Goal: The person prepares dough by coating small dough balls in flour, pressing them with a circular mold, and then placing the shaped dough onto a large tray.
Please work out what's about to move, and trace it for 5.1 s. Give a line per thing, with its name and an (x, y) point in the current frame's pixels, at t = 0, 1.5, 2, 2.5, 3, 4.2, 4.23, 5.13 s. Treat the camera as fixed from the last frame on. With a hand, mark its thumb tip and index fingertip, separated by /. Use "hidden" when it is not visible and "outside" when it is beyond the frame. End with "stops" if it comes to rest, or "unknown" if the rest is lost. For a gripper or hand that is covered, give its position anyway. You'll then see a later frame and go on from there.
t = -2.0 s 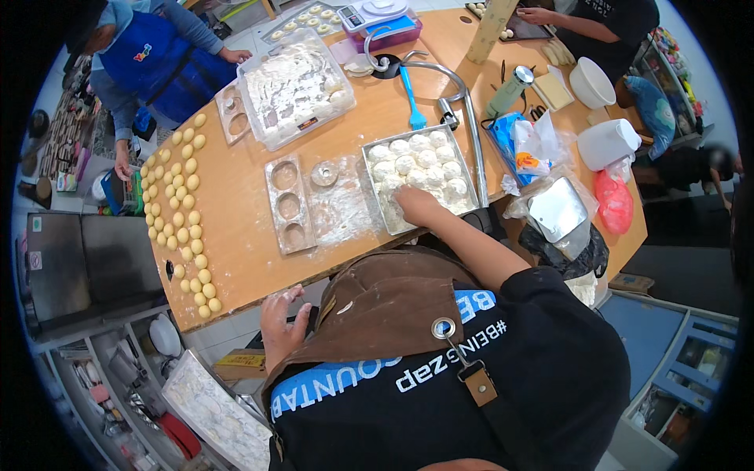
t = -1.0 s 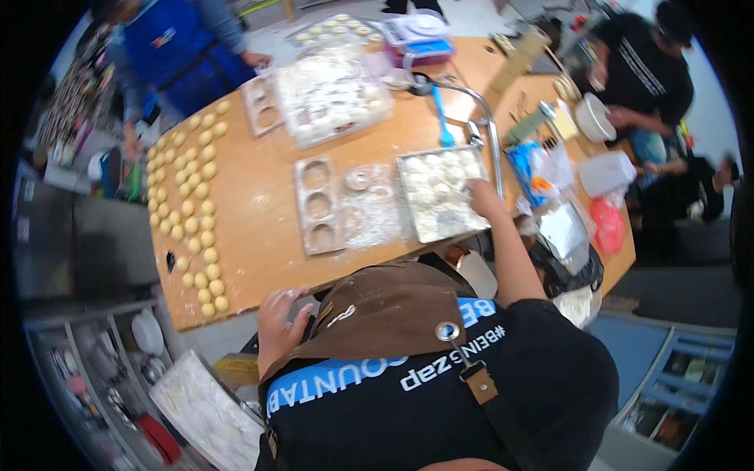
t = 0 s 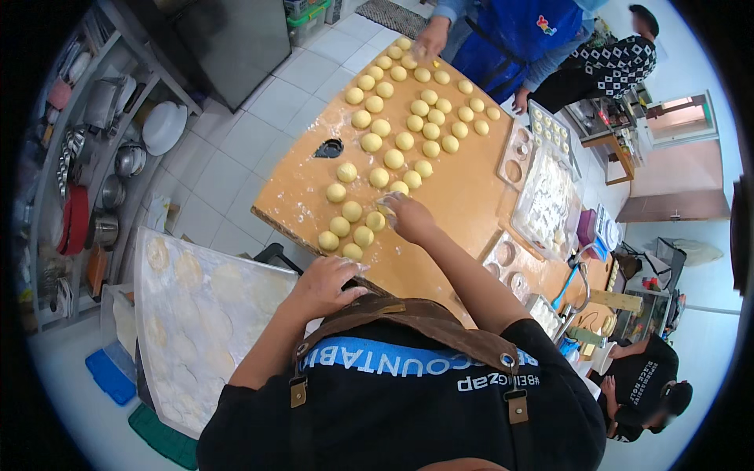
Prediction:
small dough ball: (371, 142) (515, 300) (517, 324) (519, 343) stops
left hand: (364, 292)/(364, 268) (404, 298)/(418, 283) (475, 350)/(489, 337) (470, 370)/(482, 359) (481, 368)/(492, 355) (478, 364)/(488, 351) (479, 364)/(489, 351) (483, 365)/(496, 354)
right hand: (389, 218)/(384, 204) (505, 306)/(519, 294) (512, 346)/(515, 338) (491, 331)/(491, 323) (529, 344)/(529, 339) (512, 343)/(513, 334) (510, 343)/(511, 334) (499, 339)/(497, 334)

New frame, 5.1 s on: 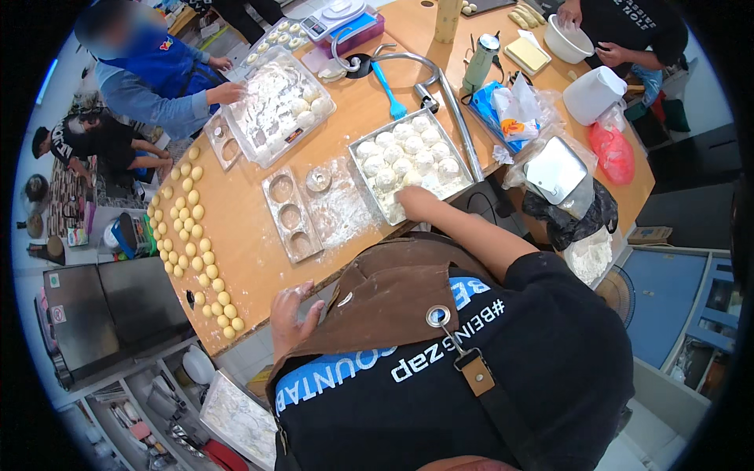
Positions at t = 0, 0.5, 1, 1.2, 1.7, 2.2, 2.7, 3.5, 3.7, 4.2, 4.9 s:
left hand: (318, 304)/(308, 286) (318, 308)/(306, 292) (318, 301)/(308, 283) (317, 302)/(307, 284) (321, 301)/(310, 284) (324, 297)/(312, 279) (327, 298)/(314, 281) (272, 339)/(261, 328) (273, 343)/(254, 335) (264, 330)/(242, 323) (245, 318)/(227, 315)
right hand: (410, 208)/(406, 205) (417, 174)/(408, 172) (423, 187)/(410, 177) (432, 185)/(418, 175) (435, 191)/(421, 180) (442, 175)/(433, 172) (444, 169)/(437, 164) (368, 193)/(367, 184) (350, 211)/(348, 199) (327, 218)/(325, 204) (318, 224)/(316, 211)

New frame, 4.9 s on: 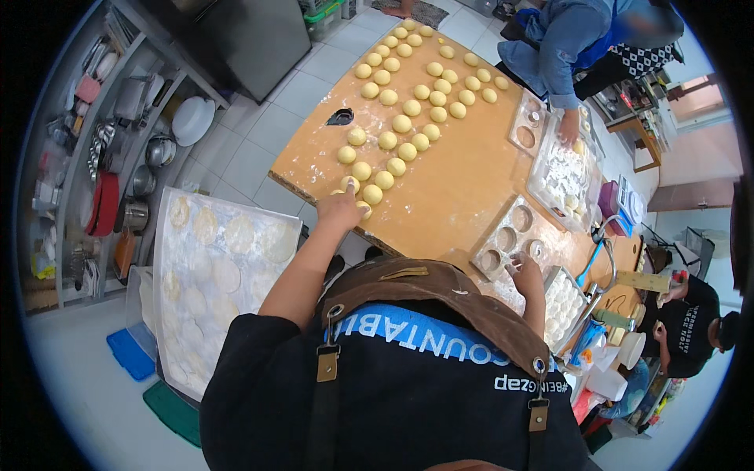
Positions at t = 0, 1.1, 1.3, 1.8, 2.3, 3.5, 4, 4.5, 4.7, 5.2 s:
small dough ball: (388, 97) (388, 97) (388, 97) (386, 99) (454, 207) (536, 322) (536, 313) (539, 319) (538, 319) (532, 315)
left hand: (366, 210)/(349, 179) (395, 183)/(385, 154) (382, 212)/(376, 177) (368, 222)/(361, 194) (391, 226)/(397, 195) (510, 337)/(519, 315) (523, 340)/(533, 319) (529, 339)/(540, 320) stops
right hand: (508, 267)/(514, 259) (428, 175)/(421, 163) (403, 128)/(392, 118) (391, 109)/(383, 104) (452, 214)/(453, 194) (518, 313)/(520, 303) (534, 316)/(533, 310) (541, 327)/(541, 318) (539, 327)/(540, 317) (536, 325)/(536, 313)

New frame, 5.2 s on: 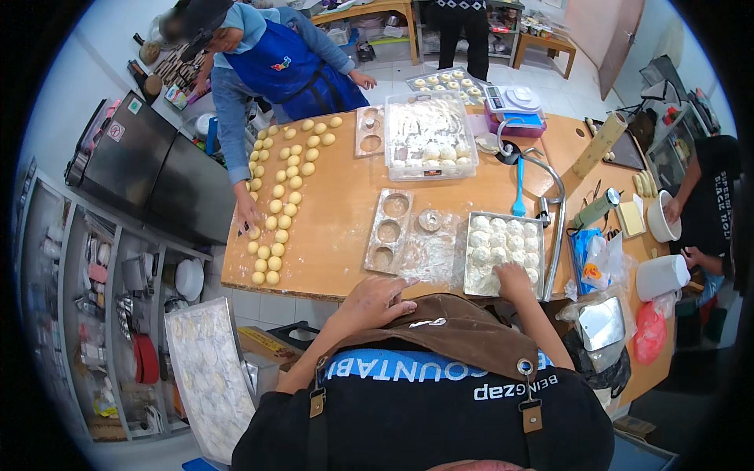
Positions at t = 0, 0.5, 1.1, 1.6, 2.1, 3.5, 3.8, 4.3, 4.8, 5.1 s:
left hand: (414, 306)/(416, 282) (414, 306)/(415, 281) (413, 306)/(418, 280) (405, 309)/(410, 282) (404, 312)/(409, 285) (407, 307)/(409, 283) (411, 306)/(412, 282) (413, 306)/(415, 283) (411, 303)/(410, 283) (379, 300)/(379, 277)
right hand: (505, 284)/(498, 274) (497, 285)/(488, 280) (508, 279)/(501, 270) (503, 277)/(500, 263) (473, 282)/(470, 281) (500, 282)/(494, 271) (502, 279)/(494, 266) (504, 277)/(498, 265) (510, 272)/(505, 264) (519, 269)/(517, 260)

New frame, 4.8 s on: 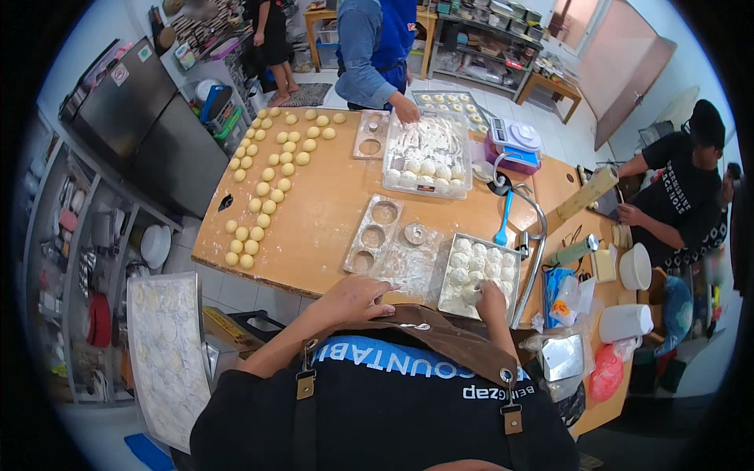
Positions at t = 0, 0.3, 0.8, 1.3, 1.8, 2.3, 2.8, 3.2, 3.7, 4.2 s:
small dough ball: (263, 188) (263, 188) (263, 188) (263, 188) (263, 188) (263, 188) (266, 194) (335, 232) (451, 292) (449, 296)
left hand: (391, 311)/(392, 291) (357, 304)/(359, 281) (271, 291)/(268, 271) (260, 283)/(260, 268) (240, 278)/(239, 260) (237, 279)/(234, 264) (236, 282)/(233, 267) (237, 275)/(238, 259) (298, 275)/(311, 256) (359, 303)/(365, 282)
right hand: (482, 297)/(478, 288) (492, 295)/(490, 286) (457, 269)/(462, 263) (380, 267)/(383, 259) (321, 262)/(320, 254) (273, 240)/(269, 237) (274, 204)/(267, 198) (280, 206)/(276, 190) (440, 299)/(455, 284) (467, 320)/(470, 316)

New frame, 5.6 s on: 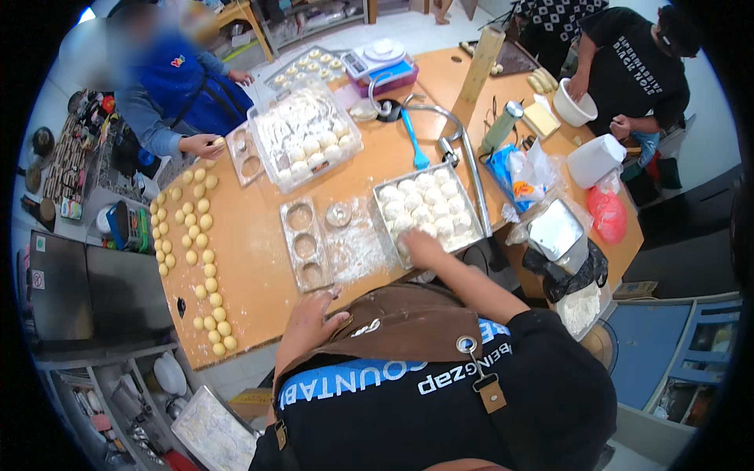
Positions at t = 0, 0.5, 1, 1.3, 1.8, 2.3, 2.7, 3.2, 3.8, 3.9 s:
left hand: (346, 317)/(336, 288) (340, 314)/(328, 291) (233, 310)/(264, 268) (263, 317)/(265, 291) (274, 298)/(276, 296) (270, 299)/(279, 299) (271, 303)/(280, 302) (276, 298)/(284, 298) (277, 292)/(286, 293) (280, 290)/(289, 292)

